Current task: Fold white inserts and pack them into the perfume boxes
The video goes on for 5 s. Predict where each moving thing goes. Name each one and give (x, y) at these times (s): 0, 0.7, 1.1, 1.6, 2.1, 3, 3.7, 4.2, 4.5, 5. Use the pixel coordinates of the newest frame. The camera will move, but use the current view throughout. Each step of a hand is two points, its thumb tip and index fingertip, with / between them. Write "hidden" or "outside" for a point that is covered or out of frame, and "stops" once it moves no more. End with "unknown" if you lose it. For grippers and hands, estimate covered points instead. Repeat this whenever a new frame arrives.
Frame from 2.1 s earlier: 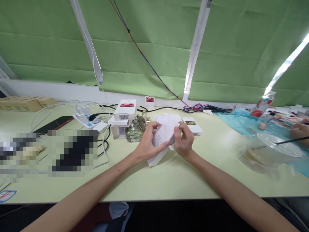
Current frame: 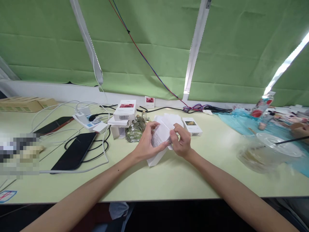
left hand: (167, 142)/(159, 126) (166, 142)/(159, 125) (166, 142)/(159, 125) (166, 142)/(159, 124) (166, 143)/(159, 124) (166, 143)/(166, 127) (165, 144)/(164, 131) (164, 143)/(162, 134) stops
right hand: (173, 131)/(176, 140) (169, 133)/(174, 143) (168, 134)/(174, 143) (168, 135)/(174, 143) (168, 135)/(173, 144) (166, 137)/(171, 146) (164, 138)/(171, 145) stops

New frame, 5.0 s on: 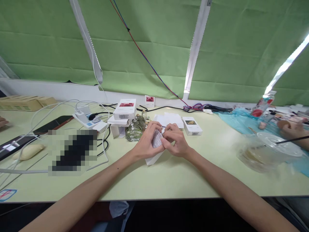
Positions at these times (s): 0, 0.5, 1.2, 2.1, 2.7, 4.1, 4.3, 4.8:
left hand: (164, 142)/(162, 133) (166, 143)/(162, 134) (168, 146)/(164, 132) (166, 140)/(162, 130) (157, 127)/(152, 124) (155, 129)/(148, 123) (156, 130)/(149, 125) (157, 130)/(153, 128)
right hand: (162, 139)/(170, 144) (165, 136)/(169, 144) (175, 128)/(167, 137) (180, 124)/(174, 121) (175, 123)/(172, 119) (155, 143)/(159, 121) stops

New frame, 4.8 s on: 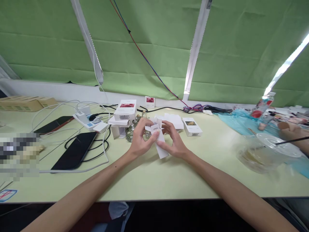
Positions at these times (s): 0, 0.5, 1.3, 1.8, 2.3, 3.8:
white perfume box with green picture: (159, 137) (159, 138) (160, 138) (161, 135) (173, 117) (190, 119)
left hand: (157, 131)/(154, 129) (157, 130)/(155, 131) (157, 130)/(154, 132) (155, 129)/(153, 124) (155, 127)/(155, 123) (163, 134)/(162, 138)
right hand: (157, 143)/(161, 122) (158, 143)/(161, 122) (158, 142)/(161, 123) (159, 138)/(164, 120) (170, 124)/(179, 110) (188, 120)/(194, 112)

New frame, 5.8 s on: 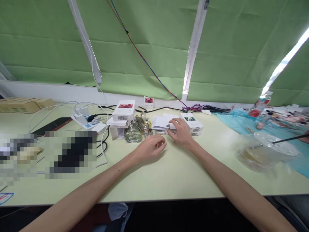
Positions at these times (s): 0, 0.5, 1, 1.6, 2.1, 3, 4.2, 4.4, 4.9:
white folding perfume carton: (167, 121) (167, 121) (166, 120) (166, 120) (166, 120) (166, 118) (161, 120) (159, 120) (157, 119)
left hand: (165, 144)/(164, 147) (165, 147)/(163, 151) (166, 148)/(164, 151) (166, 148)/(164, 151) (167, 148)/(164, 151) (168, 146)/(164, 150) (163, 130)/(165, 133) (161, 128)/(164, 130) (157, 125)/(162, 127)
right hand: (168, 129)/(168, 123) (166, 133)/(165, 127) (166, 130)/(167, 124) (167, 130)/(167, 127) (167, 129)/(167, 127) (172, 125)/(170, 119) (170, 126)/(170, 116) (169, 126)/(169, 116) (166, 130)/(166, 119)

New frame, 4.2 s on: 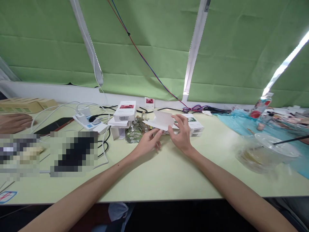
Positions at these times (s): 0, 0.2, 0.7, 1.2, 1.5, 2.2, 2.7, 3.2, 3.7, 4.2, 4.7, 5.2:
white folding perfume carton: (162, 121) (160, 120) (158, 119) (154, 118) (154, 117) (148, 118) (148, 118) (145, 119) (146, 119) (145, 118) (153, 123) (165, 130)
left hand: (164, 131)/(166, 133) (162, 129)/(164, 131) (158, 125)/(163, 127) (157, 124)/(162, 126) (156, 125)/(160, 127) (151, 124)/(157, 123) (151, 125)/(148, 122) (152, 125)/(154, 124) (153, 125)/(152, 122) (153, 124)/(150, 121) (162, 132)/(155, 123) (169, 147)/(162, 125)
right hand: (170, 126)/(171, 117) (170, 127)/(170, 117) (167, 130)/(167, 120) (167, 132)/(166, 122) (167, 132)/(166, 123) (163, 139)/(157, 132) (162, 141)/(155, 134) (162, 142)/(155, 133) (162, 142)/(156, 131) (162, 143)/(158, 129) (169, 132)/(169, 121) (166, 135)/(171, 118)

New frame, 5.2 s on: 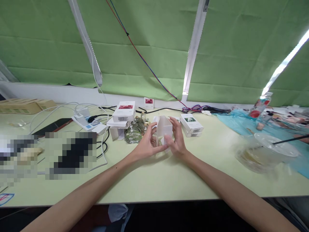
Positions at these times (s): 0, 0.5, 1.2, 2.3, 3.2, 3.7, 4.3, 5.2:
left hand: (168, 147)/(161, 125) (168, 150)/(163, 127) (167, 150)/(163, 126) (164, 152)/(160, 126) (164, 151)/(160, 125) (162, 151)/(160, 125) (165, 149)/(163, 125) (163, 147)/(162, 125)
right hand: (165, 136)/(170, 118) (161, 139)/(168, 117) (158, 141)/(166, 118) (155, 146)/(163, 119) (154, 147)/(163, 119) (154, 146)/(162, 120) (157, 142)/(163, 118) (159, 141)/(165, 118)

